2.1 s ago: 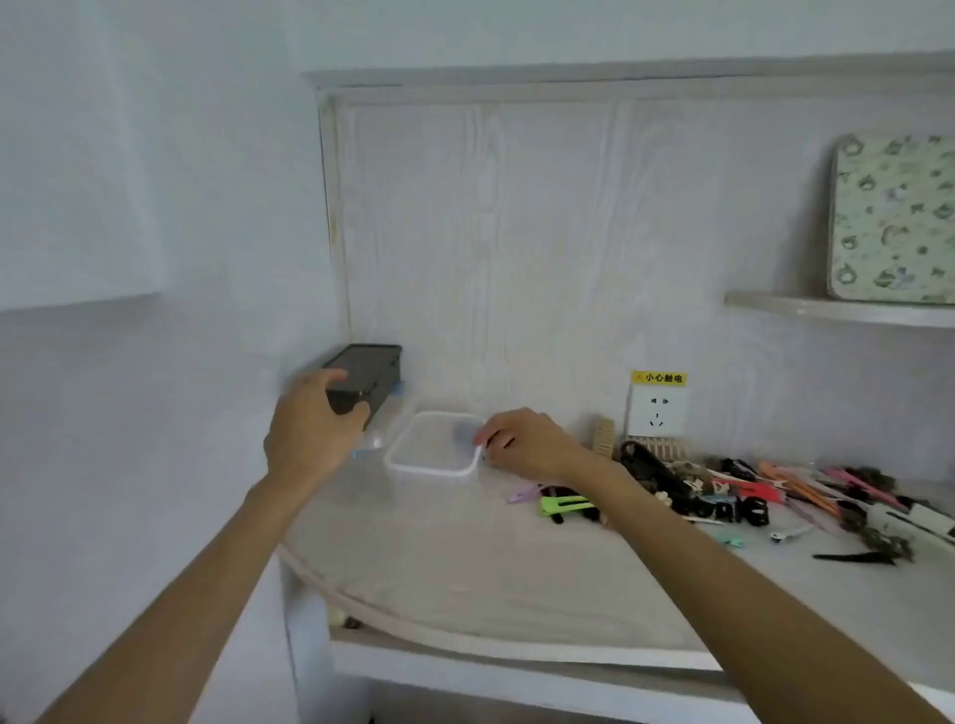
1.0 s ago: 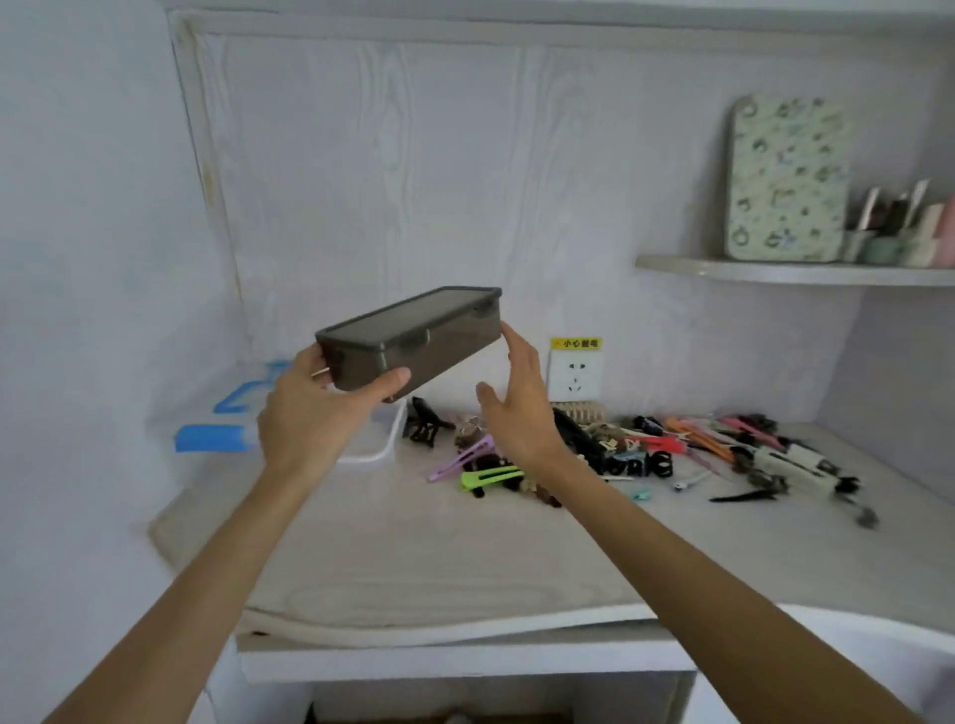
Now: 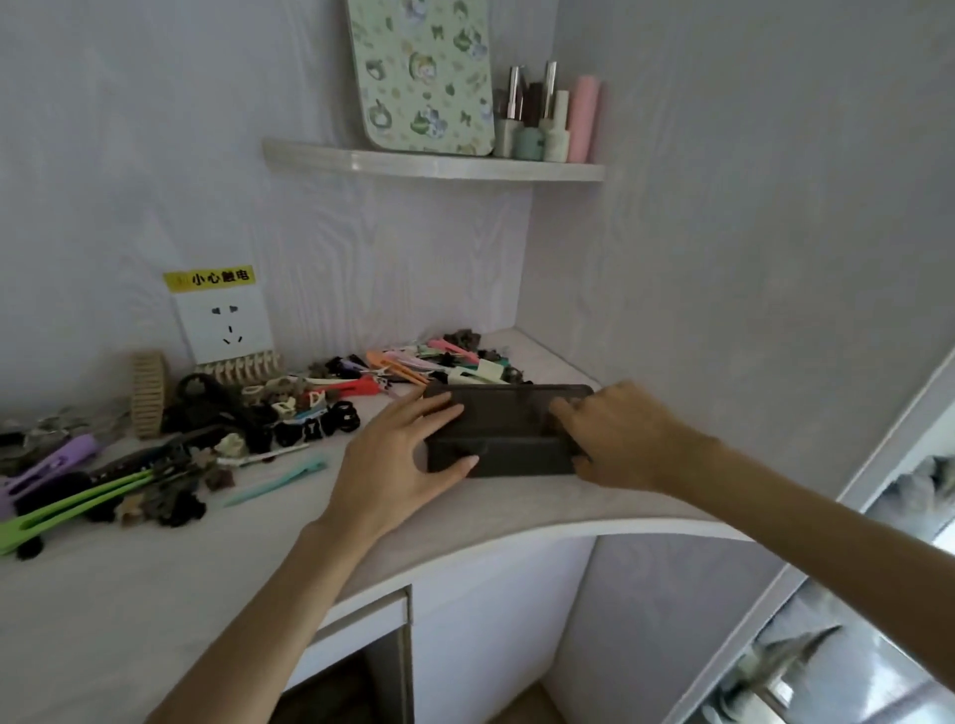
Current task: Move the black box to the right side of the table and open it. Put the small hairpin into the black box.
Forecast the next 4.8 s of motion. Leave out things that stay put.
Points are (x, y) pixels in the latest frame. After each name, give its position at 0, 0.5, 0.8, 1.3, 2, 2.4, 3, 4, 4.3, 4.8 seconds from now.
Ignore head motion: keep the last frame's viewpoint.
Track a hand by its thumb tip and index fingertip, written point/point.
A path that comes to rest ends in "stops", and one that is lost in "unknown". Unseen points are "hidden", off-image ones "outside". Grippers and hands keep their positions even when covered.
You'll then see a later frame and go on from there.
black translucent hinged box: (504, 430) (505, 432) (507, 432) (528, 431) (553, 400) (475, 378) stops
small black claw clip: (342, 418) (342, 418) (342, 418) (342, 418) (342, 418) (342, 418) (342, 418) (439, 334) hidden hidden
small beige claw clip: hidden hidden hidden hidden hidden hidden hidden (291, 368) (417, 322) hidden
left hand: (481, 461)/(463, 401) (480, 445)/(451, 412) (456, 468)/(439, 399) (468, 468)/(455, 399) (502, 402)/(493, 354) (426, 380)/(423, 343) (290, 355)/(302, 354) (294, 369)/(296, 359) (418, 330)/(415, 322) (267, 378)/(292, 369)
right hand: (565, 442)/(553, 410) (559, 439)/(533, 394) (564, 434)/(551, 393) (531, 470)/(528, 455) (535, 449)/(543, 403) (451, 418)/(464, 341) (357, 339)/(346, 328) (403, 316)/(419, 317) (443, 278)/(437, 291) (327, 357)/(311, 356)

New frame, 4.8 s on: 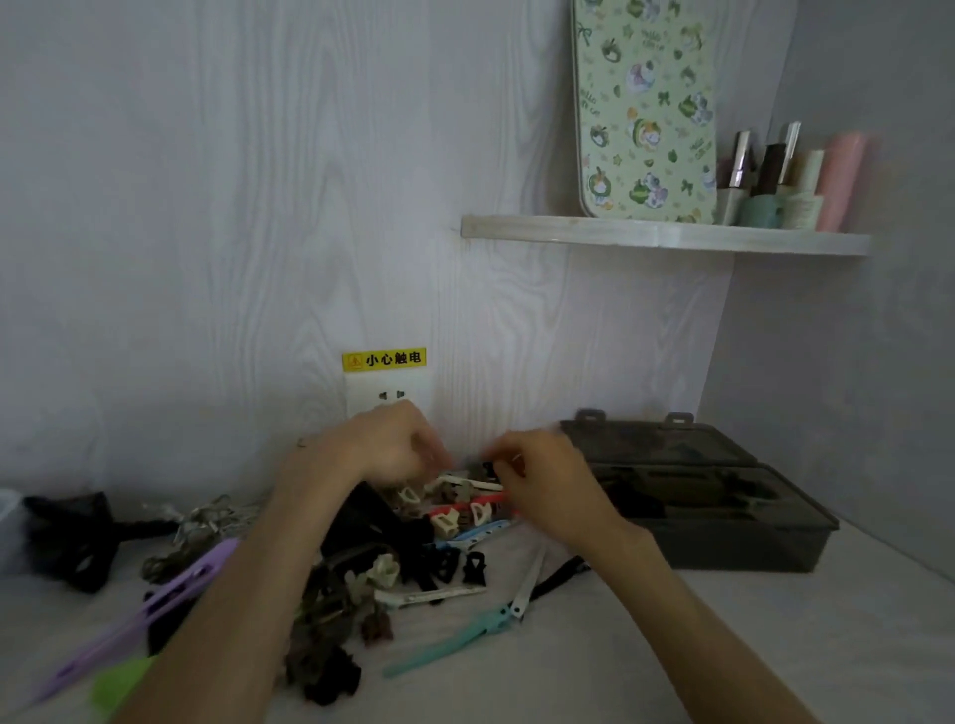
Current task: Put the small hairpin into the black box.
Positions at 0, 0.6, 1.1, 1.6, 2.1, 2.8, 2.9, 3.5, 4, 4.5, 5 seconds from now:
small cream claw clip: (480, 512) (487, 511) (466, 519) (456, 527) (668, 430) hidden hidden hidden hidden hidden hidden
small cream claw clip: (445, 522) (445, 522) (445, 522) hidden hidden hidden hidden hidden (585, 457) hidden hidden
small black claw clip: (475, 567) (475, 567) (475, 567) (475, 567) (475, 567) (470, 574) (469, 575) (466, 582) (632, 450) hidden hidden
left hand: (427, 477)/(453, 468) (444, 501)/(447, 484) (444, 503)/(458, 491) (449, 505)/(441, 488) (571, 426)/(557, 420) (457, 533)/(465, 513) (465, 533)/(464, 513) (447, 538)/(447, 523) (587, 446)/(580, 441) (449, 446)/(469, 427) (336, 535)/(349, 514)
right hand: (498, 457)/(477, 453) (471, 515)/(483, 489) (456, 526)/(456, 510) (462, 518)/(459, 508) (653, 424)/(651, 432) (463, 558)/(453, 534) (461, 571)/(456, 555) (447, 606)/(428, 568) (631, 453)/(632, 431) (571, 428)/(557, 421) (406, 536)/(380, 521)

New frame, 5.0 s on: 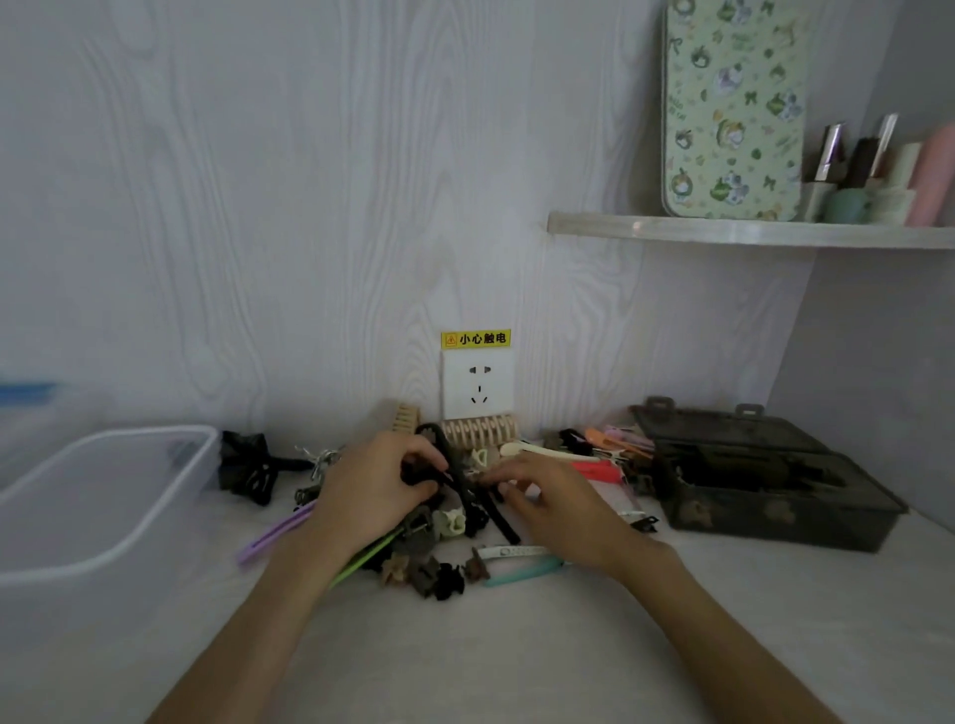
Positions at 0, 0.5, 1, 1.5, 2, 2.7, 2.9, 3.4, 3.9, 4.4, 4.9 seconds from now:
small cream flower hair clip: (451, 522) (449, 529) (444, 523) (487, 500) (698, 449) (706, 461) stops
small black flower clip: hidden (507, 466) (464, 518) (523, 491) hidden hidden hidden hidden hidden hidden hidden
left hand: (442, 481)/(453, 464) (446, 541)/(453, 525) (443, 545)/(449, 514) (487, 511)/(477, 496) (708, 457)/(694, 427) (444, 460)/(478, 440) (450, 451)/(478, 434) (482, 455)/(484, 454) (495, 454)/(496, 444) (714, 436)/(714, 415) (557, 490)/(575, 462)
right hand: (498, 486)/(476, 473) (487, 483)/(494, 465) (445, 538)/(421, 497) (494, 499)/(494, 497) (709, 448)/(707, 437) (533, 466)/(518, 452) (476, 480)/(480, 472) (514, 452)/(500, 443) (631, 424)/(640, 418) (744, 444)/(742, 440) (736, 453)/(737, 446)

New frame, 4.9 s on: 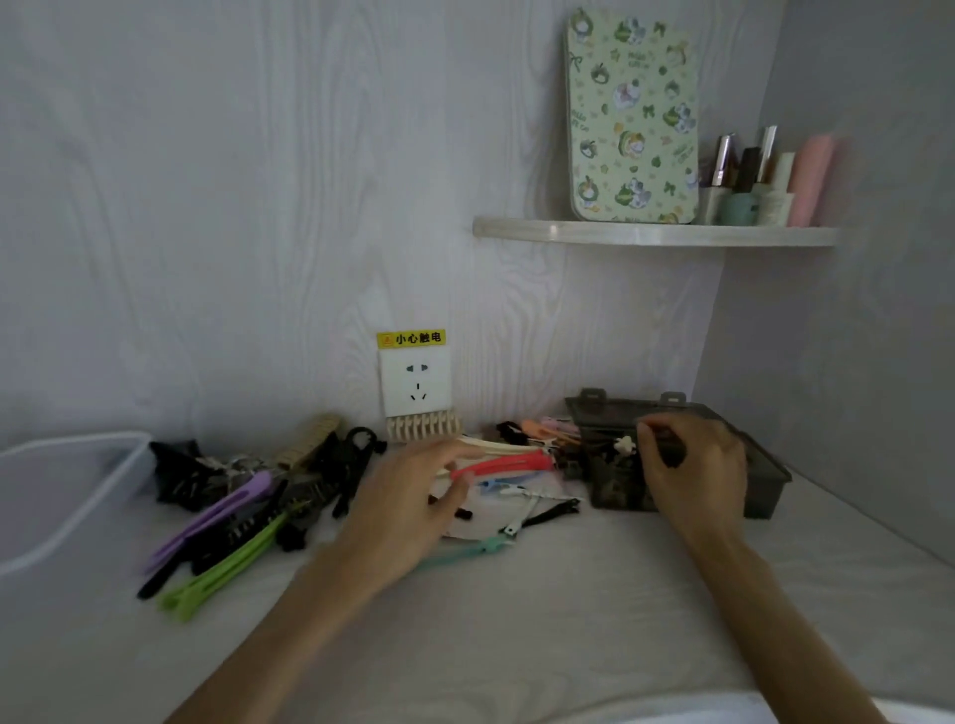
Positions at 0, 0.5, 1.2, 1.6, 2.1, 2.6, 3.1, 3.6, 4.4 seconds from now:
bunch of small brown and black clips: (362, 561) (362, 561) (355, 531) (636, 433) hidden hidden hidden hidden hidden
small black claw clip: hidden hidden hidden hidden hidden hidden (243, 548) (228, 546) (221, 512)
long purple hair clip: (213, 517) (213, 517) (213, 517) (213, 517) (213, 517) (238, 479) (208, 484) (207, 469) (207, 469)
left hand: (475, 475)/(492, 449) (335, 595)/(349, 523) (357, 549)/(367, 510) (523, 464)/(523, 434) (557, 418)/(560, 398) (218, 493)/(255, 468) (240, 505)/(266, 491) (257, 514)/(247, 505) (250, 511)/(248, 490)
right hand: (642, 434)/(644, 428) (310, 599)/(346, 518) (353, 535)/(365, 506) (611, 422)/(632, 407) (646, 433)/(630, 419) (247, 520)/(234, 464) (324, 504)/(312, 470) (322, 529)/(318, 500) (313, 495)/(314, 501)

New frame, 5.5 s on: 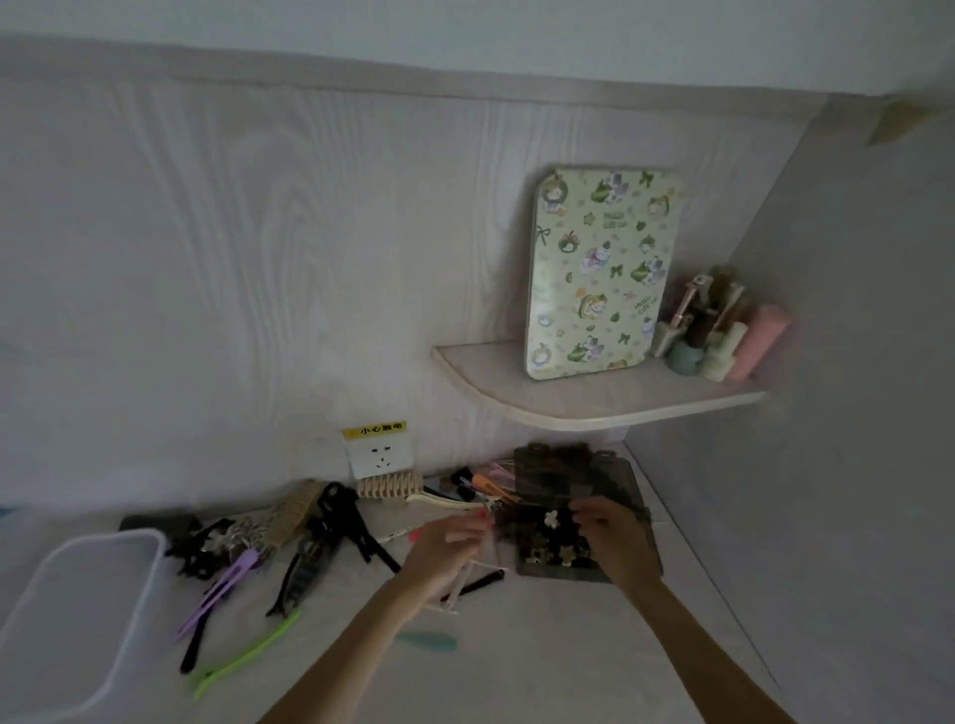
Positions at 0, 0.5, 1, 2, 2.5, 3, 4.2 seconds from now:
black translucent hinged box: (575, 522) (575, 522) (575, 522) (575, 522) (575, 522) (572, 522) (627, 551)
small dark claw clip: hidden hidden hidden (114, 597) (239, 525) hidden hidden
small black claw clip: hidden hidden (190, 601) (208, 601) (364, 532) hidden hidden
silver metal claw clip: (246, 533) (236, 538) (263, 579) (300, 583) stops
left hand: (480, 541)/(490, 528) (146, 645)/(147, 584) (152, 624)/(132, 555) (123, 592)/(127, 574) (253, 528)/(252, 521) (536, 522)/(526, 496) (414, 577)/(427, 547)
right hand: (583, 525)/(566, 520) (250, 544)/(228, 514) (267, 565)/(243, 563) (215, 604)/(216, 593) (369, 549)/(363, 529) (581, 544)/(590, 507) (485, 520)/(489, 485)

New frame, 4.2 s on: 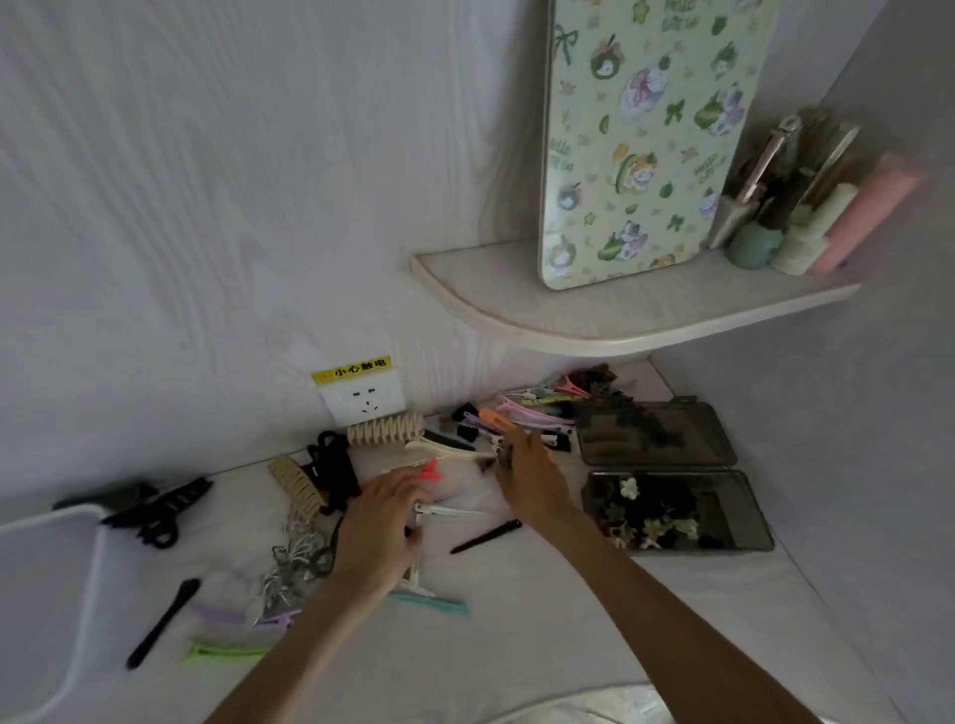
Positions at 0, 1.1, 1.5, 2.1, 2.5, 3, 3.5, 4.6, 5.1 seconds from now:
black translucent hinged box: (668, 490) (668, 490) (668, 490) (668, 490) (668, 490) (668, 490) (668, 490) (662, 489) (633, 582)
long cream hair clip: (448, 449) (448, 449) (448, 449) (448, 449) (422, 455) (413, 475) stops
left hand: (422, 530)/(434, 497) (536, 473)/(525, 484) (611, 519)/(615, 481) (398, 478)/(403, 451) (406, 429)/(425, 409) (422, 443)/(424, 433) (390, 440)/(386, 437) (604, 522)/(591, 475) (556, 580)/(558, 540)
right hand: (499, 462)/(501, 421) (587, 487)/(600, 472) (663, 502)/(669, 483) (471, 455)/(456, 425) (435, 472)/(445, 486) (455, 422)/(462, 416) (435, 471)/(439, 466) (672, 544)/(668, 509) (677, 488)/(671, 454)

